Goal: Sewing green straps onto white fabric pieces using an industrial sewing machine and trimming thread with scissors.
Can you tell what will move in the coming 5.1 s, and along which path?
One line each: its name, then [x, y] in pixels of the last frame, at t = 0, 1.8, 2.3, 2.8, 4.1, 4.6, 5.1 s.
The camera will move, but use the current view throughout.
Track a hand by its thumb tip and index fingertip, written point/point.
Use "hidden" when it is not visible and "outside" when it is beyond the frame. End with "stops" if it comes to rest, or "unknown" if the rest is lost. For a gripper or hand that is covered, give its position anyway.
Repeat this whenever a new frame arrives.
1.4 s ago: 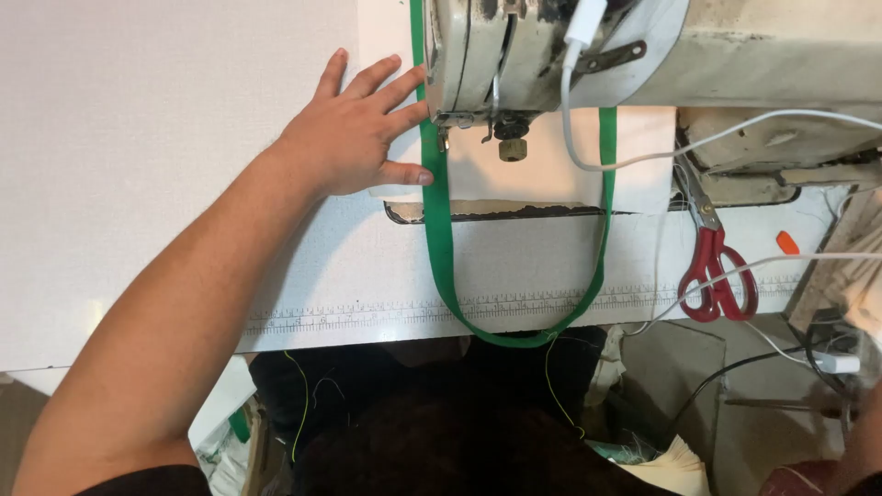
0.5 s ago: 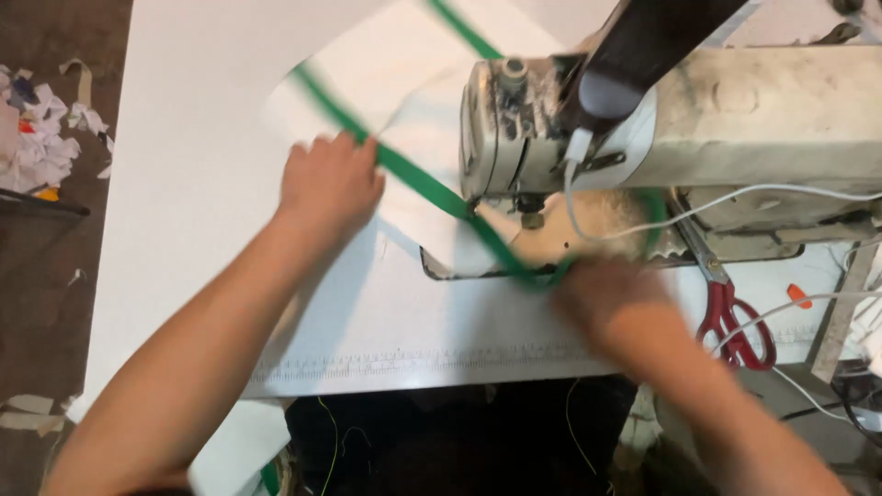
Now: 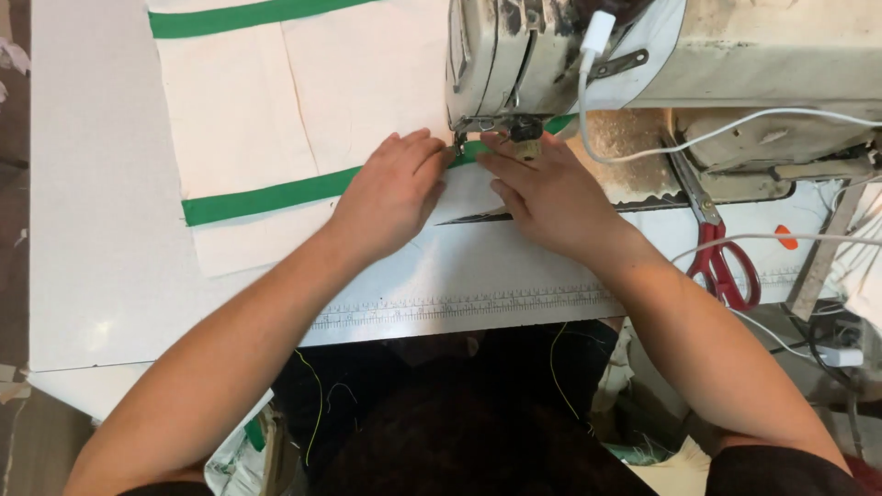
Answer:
white fabric panel with green strap: [324, 117] [336, 89] [333, 83] [324, 225] [351, 227] [354, 217] [351, 224]
left hand: [439, 181]/[443, 156] [432, 168]/[453, 146] [428, 165]/[444, 143] [377, 317]/[339, 267] [461, 226]/[444, 138] [429, 239]/[429, 233] [462, 314]/[461, 254]

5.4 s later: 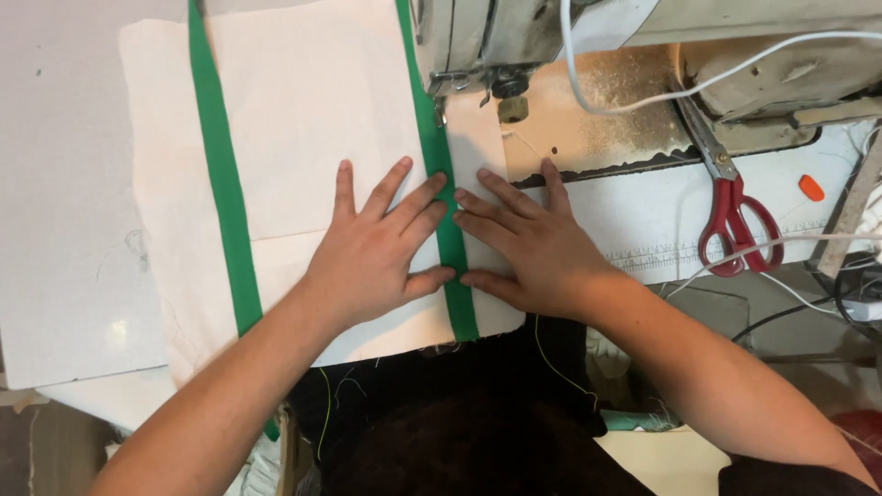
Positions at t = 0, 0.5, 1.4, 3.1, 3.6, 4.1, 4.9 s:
white fabric panel with green strap: [324, 179] [316, 157] [312, 128] [277, 14] [238, 17] [113, 173] [197, 278]
left hand: [454, 275]/[445, 204] [459, 294]/[444, 197] [458, 264]/[438, 169] [426, 90]/[413, 9] [425, 94]/[394, 10] [235, 52]/[151, 22] [394, 229]/[380, 163]
right hand: [461, 282]/[456, 221] [531, 197]/[527, 154] [484, 303]/[465, 260] [727, 374]/[690, 255] unknown

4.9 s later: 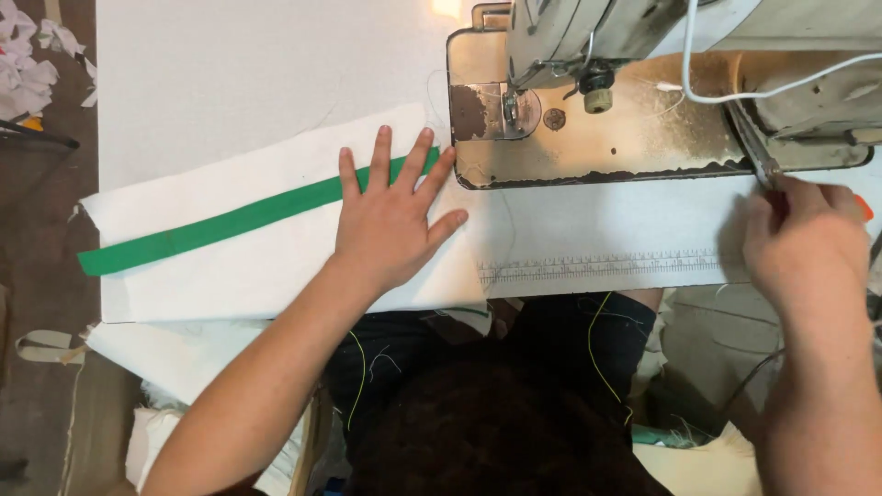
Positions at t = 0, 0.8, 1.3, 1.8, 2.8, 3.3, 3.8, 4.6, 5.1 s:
white fabric panel with green strap: [283, 234] [299, 254] [292, 255] [281, 252] [218, 153] [308, 145] [306, 163] outside hidden
red-handled scissors: [776, 193] [706, 261] [504, 263] [514, 257] [741, 125] stops
left hand: [463, 206]/[452, 146] [447, 223]/[392, 152] [449, 216]/[393, 146] [426, 218]/[368, 149] [371, 127]/[350, 59] [361, 147]/[309, 81] [179, 199]/[72, 176] [47, 452]/[39, 467] unknown
right hand: [754, 196]/[769, 176] [704, 295]/[698, 313] [483, 294]/[500, 312] [500, 282]/[520, 306] [486, 217]/[474, 175] [600, 80]/[587, 72] [447, 224]/[437, 176] [391, 275]/[387, 225] [389, 279]/[384, 228]

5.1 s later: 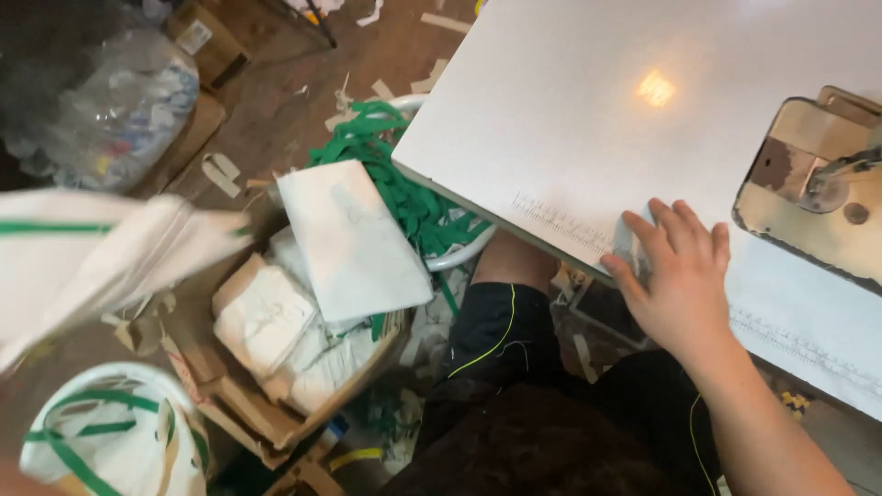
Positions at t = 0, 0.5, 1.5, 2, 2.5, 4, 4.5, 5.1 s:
plain white fabric piece: [353, 240] [353, 240] [353, 240] hidden hidden [731, 107] [696, 107] [768, 156]
right hand: [608, 260]/[628, 217] [606, 253]/[627, 215] [588, 253]/[615, 213] [592, 250]/[615, 209] [836, 221]/[856, 226] unknown

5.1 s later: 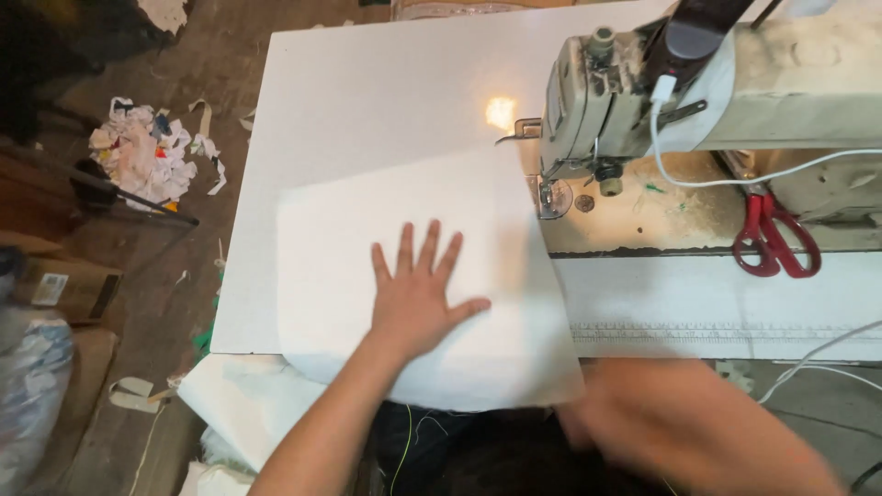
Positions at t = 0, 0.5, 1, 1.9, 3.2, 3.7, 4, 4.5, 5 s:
plain white fabric piece: [427, 276] [428, 286] [274, 222] [406, 322] [486, 321] [498, 328] [501, 326] [491, 329] [472, 315]
left hand: [489, 301]/[457, 234] [304, 319]/[290, 314] outside [462, 254]/[430, 215] [452, 296]/[438, 290] [430, 296]/[383, 332] [410, 289]/[404, 291] [408, 293]/[400, 284] [366, 268]/[371, 256]
right hand: [581, 413]/[588, 443] [543, 306]/[543, 304] [520, 216]/[541, 186] [535, 317]/[546, 290] [566, 302]/[589, 288] [591, 281]/[601, 272] [604, 272]/[613, 273] [597, 284]/[608, 259] [590, 301]/[594, 285]

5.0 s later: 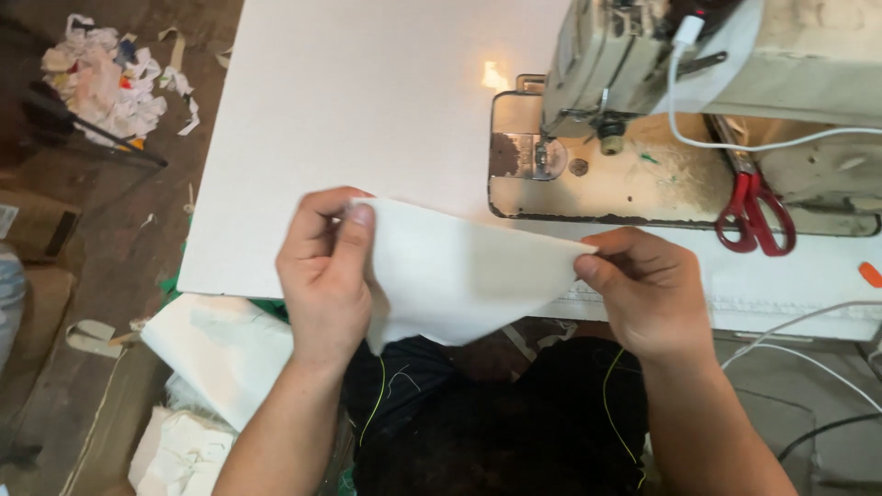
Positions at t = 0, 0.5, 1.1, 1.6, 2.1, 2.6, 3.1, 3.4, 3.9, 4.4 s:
plain white fabric piece: [462, 269] [377, 269] [518, 291] [523, 301] [527, 302] [537, 332] [568, 364] [562, 361] [566, 382] [501, 283]
orange tailor's chalk: [871, 274] [871, 274] [873, 272] [751, 262] [621, 268] [848, 237] outside stops
left hand: [359, 205]/[364, 193] [564, 242]/[578, 200] [578, 259]/[576, 259] [576, 257]/[572, 259] [588, 273]/[591, 270] [575, 345]/[594, 320] [616, 405]/[689, 418] [567, 369]/[634, 365] [528, 365]/[542, 345] [470, 215]/[470, 133]
right hand: [581, 262]/[586, 247] [553, 234]/[553, 238] [847, 274]/[880, 256] [733, 279]/[747, 262] [608, 274]/[607, 262] [844, 239]/[847, 236] [568, 390]/[535, 323] [562, 349]/[507, 323] [613, 396]/[643, 394] [594, 239]/[622, 202]

